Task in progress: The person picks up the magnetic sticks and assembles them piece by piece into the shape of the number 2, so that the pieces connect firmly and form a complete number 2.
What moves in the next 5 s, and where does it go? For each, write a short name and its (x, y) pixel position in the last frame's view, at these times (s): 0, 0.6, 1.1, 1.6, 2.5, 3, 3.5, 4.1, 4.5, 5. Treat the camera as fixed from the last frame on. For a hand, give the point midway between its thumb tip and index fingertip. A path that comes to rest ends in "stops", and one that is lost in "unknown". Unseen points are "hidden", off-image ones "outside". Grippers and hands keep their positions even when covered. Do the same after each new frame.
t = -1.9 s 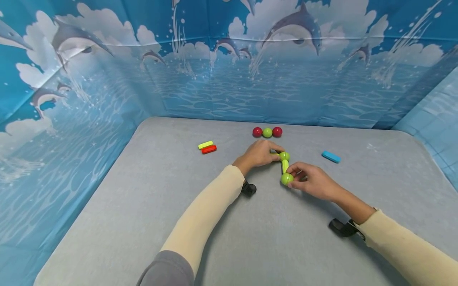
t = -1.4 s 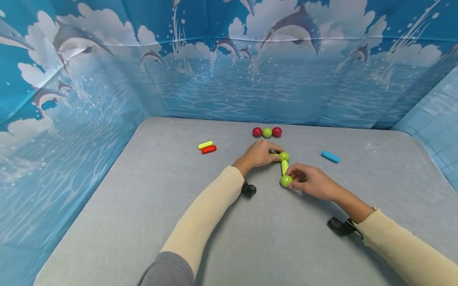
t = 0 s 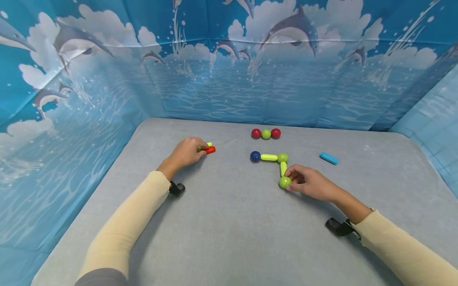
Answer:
red magnetic stick: (209, 150) (210, 152) (220, 156) (243, 170) (254, 172) (261, 170) (265, 172) stops
left hand: (215, 150) (218, 153) (229, 157) (252, 172) (262, 172) (268, 171) (272, 172) stops
right hand: (293, 183) (291, 180) (287, 176) stops

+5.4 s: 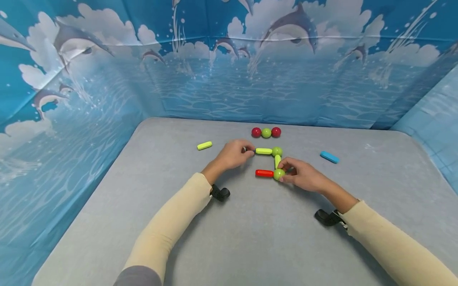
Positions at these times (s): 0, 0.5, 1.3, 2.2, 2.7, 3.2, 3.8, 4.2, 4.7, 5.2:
red magnetic ball: (256, 133) (256, 133) (253, 135) (250, 137) (247, 139) (240, 154) (230, 170) (233, 172) (240, 171) (242, 172)
left hand: (261, 152) (255, 133) (262, 134) (260, 135) (256, 138) (249, 155) (239, 172) (242, 173) (248, 172) (251, 173)

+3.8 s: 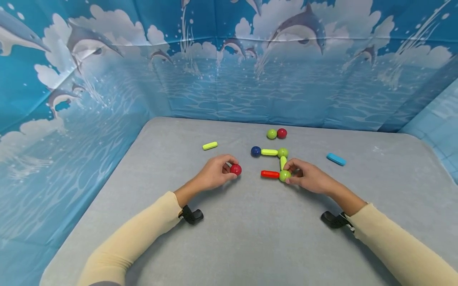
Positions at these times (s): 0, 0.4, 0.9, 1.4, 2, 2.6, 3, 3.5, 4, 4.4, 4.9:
red magnetic ball: (235, 170) (238, 171) (245, 171) (248, 171) (254, 174) (255, 174) (255, 174) (251, 170) stops
left hand: (244, 172) (247, 173) (254, 172) (256, 173) (263, 174) (263, 174) (242, 156) (214, 140) (219, 143) (218, 146) (217, 148)

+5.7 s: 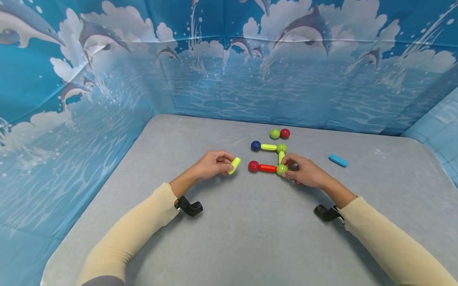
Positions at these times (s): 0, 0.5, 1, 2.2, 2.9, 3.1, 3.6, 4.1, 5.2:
yellow magnetic stick: (234, 165) (249, 176) (251, 173) stops
left hand: (241, 164) (257, 175) (259, 172) (258, 171) (242, 167) (246, 165) (260, 163) stops
right hand: (289, 170) (289, 170) (289, 170) (289, 169) (289, 169) (289, 169) (289, 169) (289, 169) (304, 140)

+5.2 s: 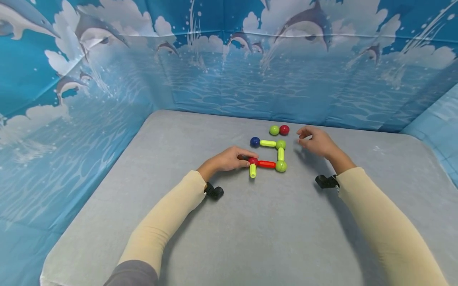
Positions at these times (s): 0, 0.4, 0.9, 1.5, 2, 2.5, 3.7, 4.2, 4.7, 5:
red magnetic ball: (284, 130) (284, 130) (284, 130) (286, 134) (292, 133) (305, 148) (271, 179) (259, 175) (252, 178) (251, 181)
right hand: (303, 137) (299, 131) (293, 131) (293, 132) (297, 131) (308, 148) (278, 180) (267, 175) (260, 179) (260, 181)

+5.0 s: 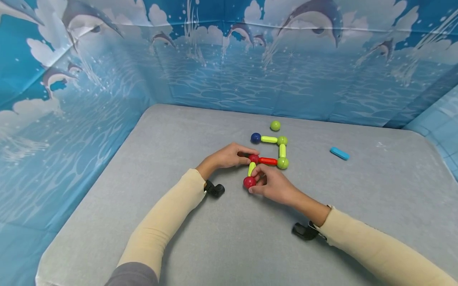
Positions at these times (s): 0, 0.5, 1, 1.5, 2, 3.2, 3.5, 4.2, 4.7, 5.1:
light blue magnetic stick: (339, 153) (339, 153) (339, 153) (339, 153) (342, 154) (339, 159) (328, 162) (304, 179) (283, 185) (276, 187)
left hand: (262, 158) (262, 157) (264, 158) (263, 156) (257, 171) (260, 185) stops
right hand: (259, 184) (267, 181) (328, 156) (347, 149) (351, 156) (345, 159) (333, 163) (310, 181) (290, 187) (281, 188)

